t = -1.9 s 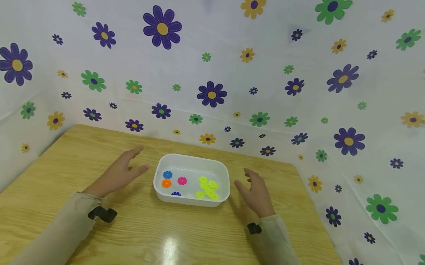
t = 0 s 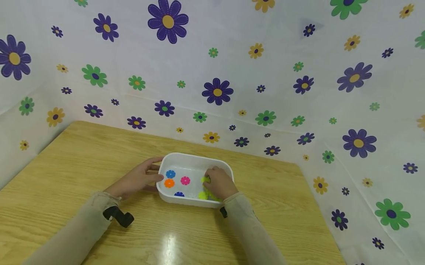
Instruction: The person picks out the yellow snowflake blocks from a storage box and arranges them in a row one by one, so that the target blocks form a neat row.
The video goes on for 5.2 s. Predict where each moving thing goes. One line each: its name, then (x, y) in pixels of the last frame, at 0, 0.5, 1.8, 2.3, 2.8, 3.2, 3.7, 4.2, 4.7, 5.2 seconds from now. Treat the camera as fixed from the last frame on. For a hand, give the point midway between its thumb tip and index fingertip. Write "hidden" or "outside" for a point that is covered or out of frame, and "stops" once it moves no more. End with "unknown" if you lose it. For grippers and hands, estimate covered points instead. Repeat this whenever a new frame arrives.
yellow snowflake block: (206, 180) (202, 183) (240, 172) (238, 186) stops
right hand: (206, 180) (203, 182) (243, 171) (241, 183) (241, 183) (243, 182) (242, 177) (238, 175) (228, 173) (206, 179)

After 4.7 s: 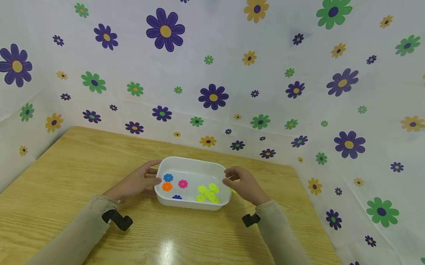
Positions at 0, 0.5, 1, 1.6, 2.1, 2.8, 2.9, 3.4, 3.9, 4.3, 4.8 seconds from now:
yellow snowflake block: (209, 194) hidden hidden hidden hidden (194, 195) (194, 195) (194, 192) (205, 178) (229, 177) (240, 181)
yellow snowflake block: (203, 189) (203, 189) (203, 189) (203, 189) (194, 192) stops
right hand: (224, 175) (203, 181) (196, 187) (198, 186) (196, 187) (192, 191) (192, 192) (194, 188) (209, 176) (232, 175) (243, 178)

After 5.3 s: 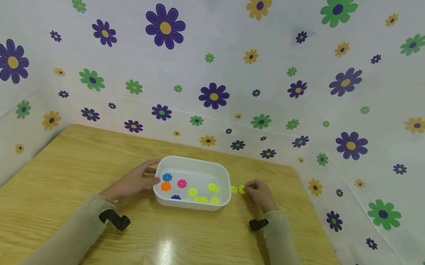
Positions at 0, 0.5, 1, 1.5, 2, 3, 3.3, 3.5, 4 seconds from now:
right hand: (245, 185) (244, 187) (244, 187) (244, 186) (245, 184) (207, 180) (197, 187) (195, 189) (195, 190)

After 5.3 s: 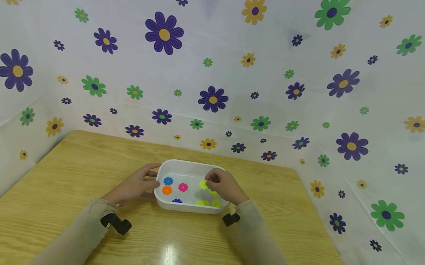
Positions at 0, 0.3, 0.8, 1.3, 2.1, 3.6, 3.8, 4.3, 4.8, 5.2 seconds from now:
yellow snowflake block: (204, 185) (227, 177) (251, 189) (249, 194) (247, 194) hidden hidden (247, 194) stops
yellow snowflake block: (213, 192) (213, 192) (213, 192) (213, 192) (213, 192) (213, 192) (213, 192) (210, 192) (207, 191) (204, 192)
right hand: (208, 181) (229, 175) (253, 185) (251, 189) (250, 190) (220, 177) (210, 180) (204, 186) (204, 188) (203, 190)

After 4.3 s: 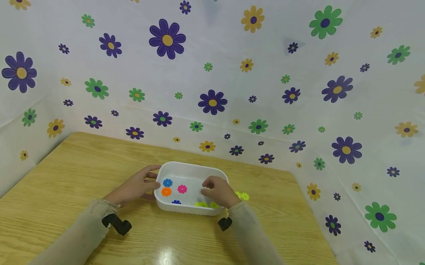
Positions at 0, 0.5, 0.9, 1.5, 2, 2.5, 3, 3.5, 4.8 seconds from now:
yellow snowflake block: (209, 192) (206, 193) (203, 193) (200, 190) (222, 182) (245, 186) (254, 195) stops
right hand: (203, 187) (204, 190) (202, 191) (203, 185) (223, 178) (246, 181) (256, 191) (255, 193) (252, 187)

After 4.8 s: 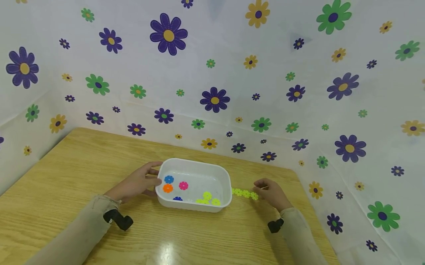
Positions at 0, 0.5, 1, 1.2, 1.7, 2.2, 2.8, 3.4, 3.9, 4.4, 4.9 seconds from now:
yellow snowflake block: (207, 196) (207, 196) (207, 196) (207, 196) (207, 196) (207, 196) (202, 195) (200, 195) (200, 195) (213, 182) (253, 185)
right hand: (253, 185) (246, 182) (232, 182) (228, 182) (218, 186) (206, 193) (201, 195) (201, 194) (201, 193) (216, 179) (255, 181)

